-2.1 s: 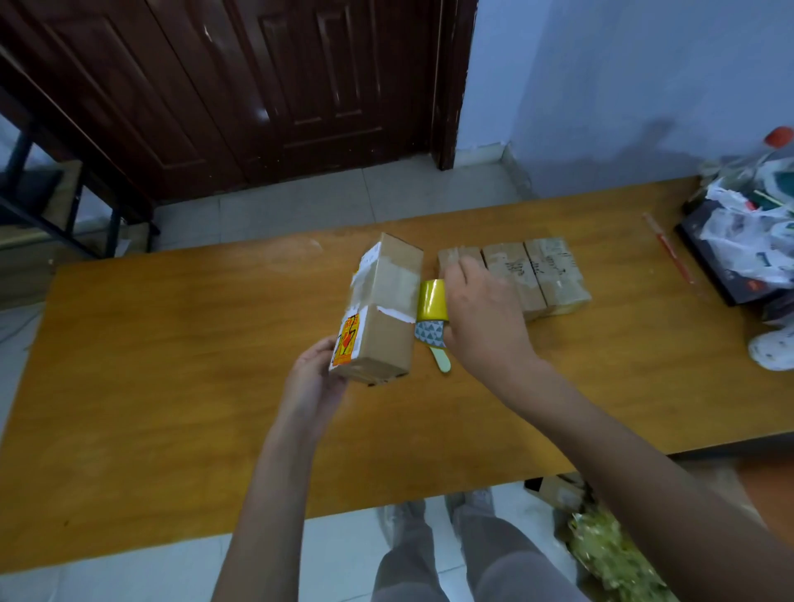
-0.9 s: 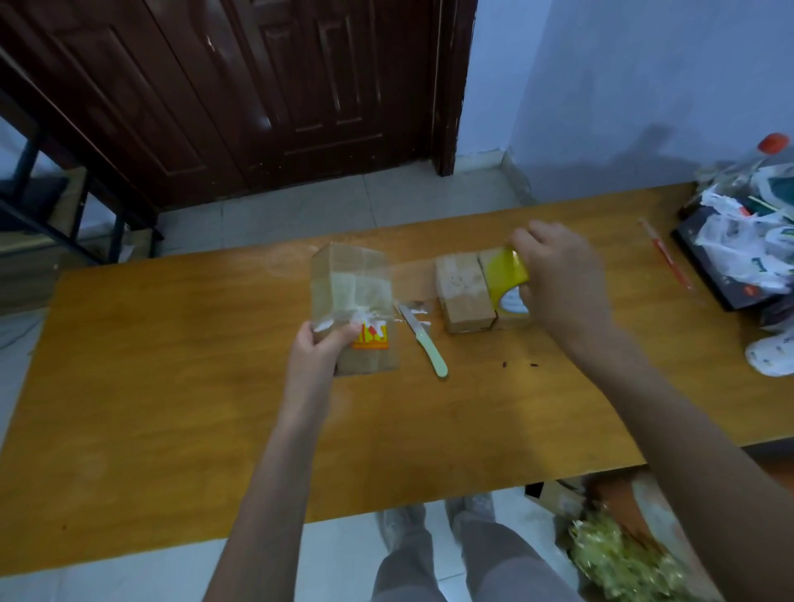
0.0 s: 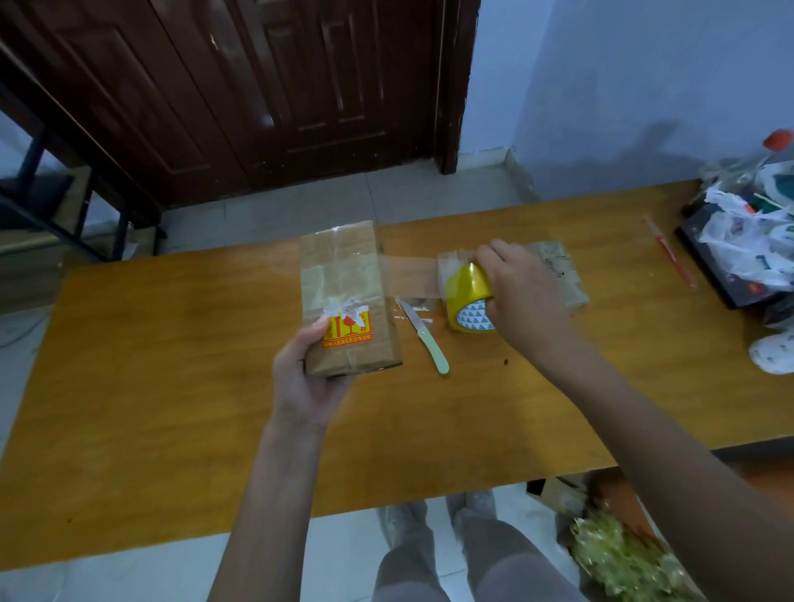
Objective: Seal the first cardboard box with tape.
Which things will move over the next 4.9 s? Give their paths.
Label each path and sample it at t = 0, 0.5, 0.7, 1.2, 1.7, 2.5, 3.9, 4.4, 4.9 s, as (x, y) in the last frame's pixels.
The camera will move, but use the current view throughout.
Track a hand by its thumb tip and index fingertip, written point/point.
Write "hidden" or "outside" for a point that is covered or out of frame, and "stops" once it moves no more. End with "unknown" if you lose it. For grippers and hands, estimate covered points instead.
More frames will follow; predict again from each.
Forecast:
cardboard box with white label and orange stickers: (349, 299) (350, 301) (356, 306) (391, 298) (400, 335) (363, 315) hidden hidden (420, 337)
yellow roll of packing tape: (471, 298) (434, 305) (428, 313) hidden hidden (505, 278) (463, 303) (457, 313) (539, 318)
left hand: (332, 322)/(352, 319) (328, 326)/(367, 302) (348, 329)/(395, 307) (376, 326)/(389, 317) (424, 364)/(393, 344) (378, 348)/(358, 327) unknown
right hand: (506, 297)/(482, 269) (475, 304)/(447, 278) (465, 311)/(436, 284) (459, 300)/(441, 289) (433, 330)/(418, 292) (539, 277)/(520, 245) (505, 304)/(484, 274) (505, 307)/(473, 288) (485, 300)/(457, 298)

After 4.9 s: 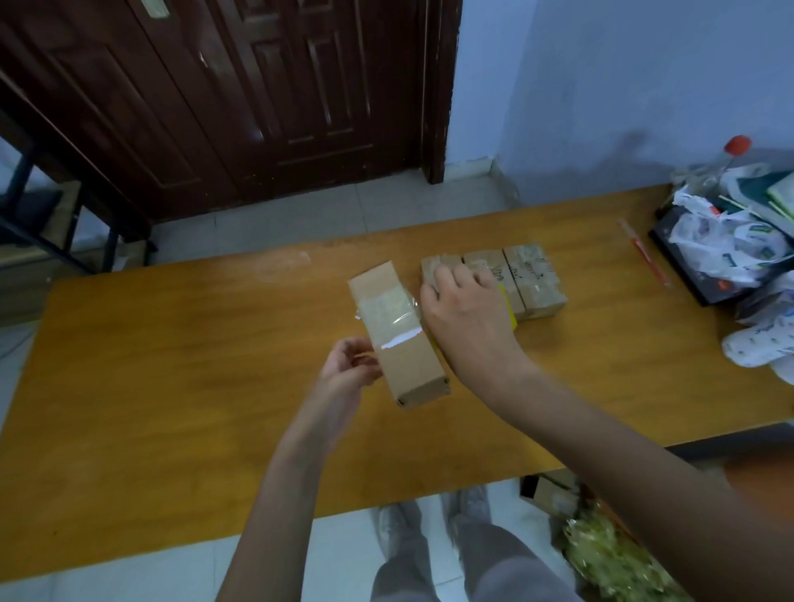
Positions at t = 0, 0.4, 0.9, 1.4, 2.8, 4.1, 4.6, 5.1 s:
cardboard box with white label and orange stickers: (398, 335) (386, 346) (331, 310) (352, 320) (377, 399) (376, 398) (360, 400) (359, 400)
yellow roll of packing tape: (509, 313) (424, 319) (463, 258) (466, 289) (447, 384) (535, 365) (535, 357) (529, 354)
left hand: (381, 363)/(376, 344) (400, 362)/(383, 343) (355, 337)/(329, 314) (354, 348)/(351, 326) (373, 413)/(364, 403) (356, 351)/(353, 364) (340, 356)/(337, 370) (341, 357)/(338, 370)
right hand: (457, 297)/(433, 296) (440, 329)/(427, 290) (500, 255)/(481, 233) (493, 283)/(474, 258) (472, 378)/(455, 365) (566, 366)/(550, 352) (572, 359)/(553, 347) (519, 370)/(514, 319)

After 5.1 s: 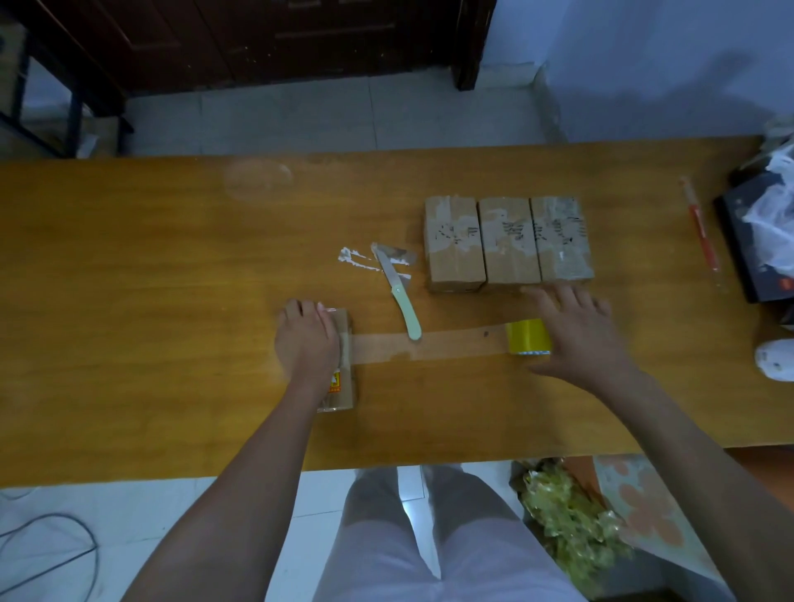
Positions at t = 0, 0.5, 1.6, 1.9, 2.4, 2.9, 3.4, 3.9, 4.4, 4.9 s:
yellow roll of packing tape: (533, 336) (510, 337) stops
knife with pale green handle: (398, 290) (370, 250) (368, 375) (367, 376) (366, 366) (367, 371) (367, 377) (368, 371) (364, 378) (366, 258)
left hand: (313, 308)/(310, 321) (314, 309)/(312, 322) (315, 308)/(311, 316) (314, 306)/(312, 316) (315, 305)/(312, 314) (316, 305)/(315, 315) (316, 305)/(315, 315) (317, 306)/(315, 314) (297, 302)/(308, 318) (292, 302)/(304, 321)
right hand: (518, 357)/(525, 295) (390, 260)/(390, 252) (362, 381)/(374, 385) (360, 385)/(369, 392) (361, 375)/(372, 379) (361, 379)/(374, 379) (362, 385)/(370, 392) (364, 379)/(373, 383) (364, 381)/(367, 387) (370, 269)/(381, 266)

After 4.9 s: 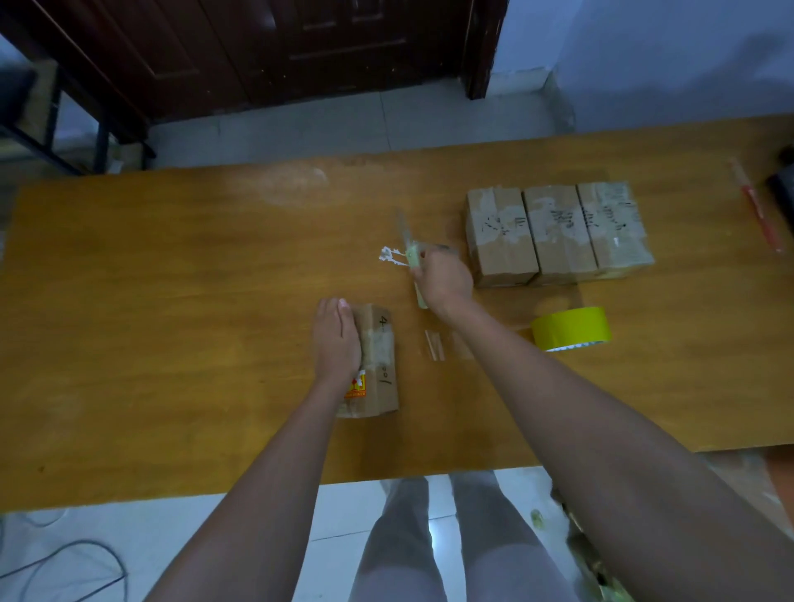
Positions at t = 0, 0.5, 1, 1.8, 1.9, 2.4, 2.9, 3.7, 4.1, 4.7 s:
cardboard box with white label and orange stickers: (368, 360) (367, 360) (363, 360) (392, 356) (396, 352) (425, 315) (434, 322) (435, 316) (432, 319) (417, 298)
knife with pale green handle: (412, 254) (419, 266) stops
left hand: (339, 302)/(351, 322) (339, 302)/(351, 321) (329, 303)/(345, 318) (338, 286)/(362, 304) (341, 281)/(364, 300) (397, 280)/(393, 284) (400, 286)/(415, 303) (372, 281)/(422, 286) (384, 288)/(416, 288) (375, 273)/(397, 286)
right hand: (415, 267)/(424, 264) (406, 289)/(418, 285) (374, 337)/(381, 353) (390, 324)/(418, 344) (400, 319)/(422, 342) (429, 300)/(427, 303) (472, 290)/(443, 321) (476, 271)/(437, 294) (476, 277)/(441, 290) (447, 280)/(448, 273)

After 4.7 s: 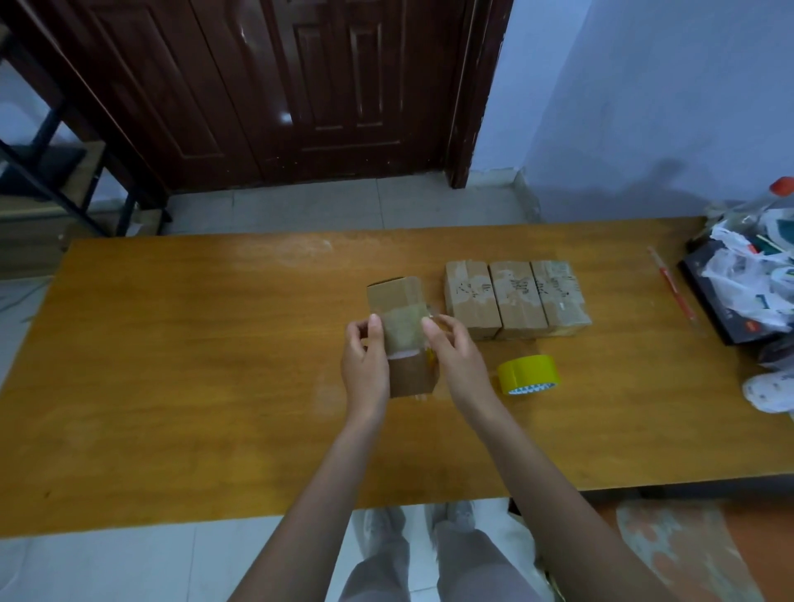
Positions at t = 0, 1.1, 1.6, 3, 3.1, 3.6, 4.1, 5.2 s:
cardboard box with white label and orange stickers: (403, 336) (409, 343) (409, 350) (480, 375) (483, 375) (455, 364) (447, 358) (384, 354)
left hand: (373, 317)/(388, 327) (389, 325)/(393, 338) (380, 320)/(382, 340) (471, 336)/(475, 367) (471, 333)/(475, 367) (458, 336)/(441, 346) (433, 319)/(437, 349) (373, 344)/(358, 338)
right hand: (425, 321)/(427, 321) (427, 322)/(419, 347) (414, 328)/(412, 340) (506, 346)/(502, 391) (514, 344)/(503, 388) (469, 340)/(459, 363) (474, 330)/(462, 371) (387, 346)/(401, 342)

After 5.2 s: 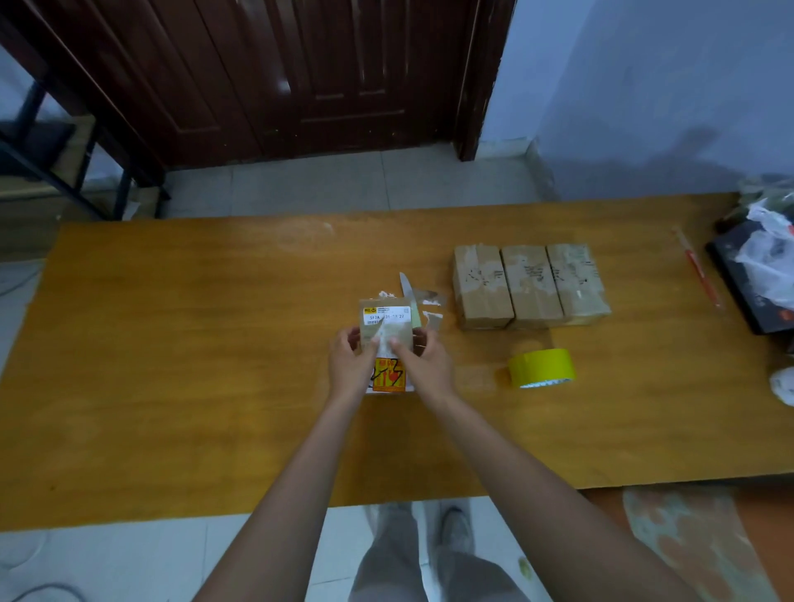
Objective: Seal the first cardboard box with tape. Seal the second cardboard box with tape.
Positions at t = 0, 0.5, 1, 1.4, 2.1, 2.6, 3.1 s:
cardboard box with white label and orange stickers: (388, 346) (386, 314) stops
small brown cardboard box with handwriting: (483, 285) (483, 285) (480, 282) (461, 286) (472, 263) (439, 356) (420, 425)
left hand: (377, 337)/(361, 330) (371, 336)/(363, 318) (433, 283)/(425, 267) (422, 284)/(414, 273) (387, 288)/(386, 287) (357, 387)/(357, 377) (369, 450)/(360, 442)
right hand: (392, 340)/(407, 335) (398, 336)/(402, 314) (473, 288)/(487, 268) (446, 304)/(469, 274) (449, 280)/(489, 247) (418, 379)/(459, 343) (393, 442)/(435, 408)

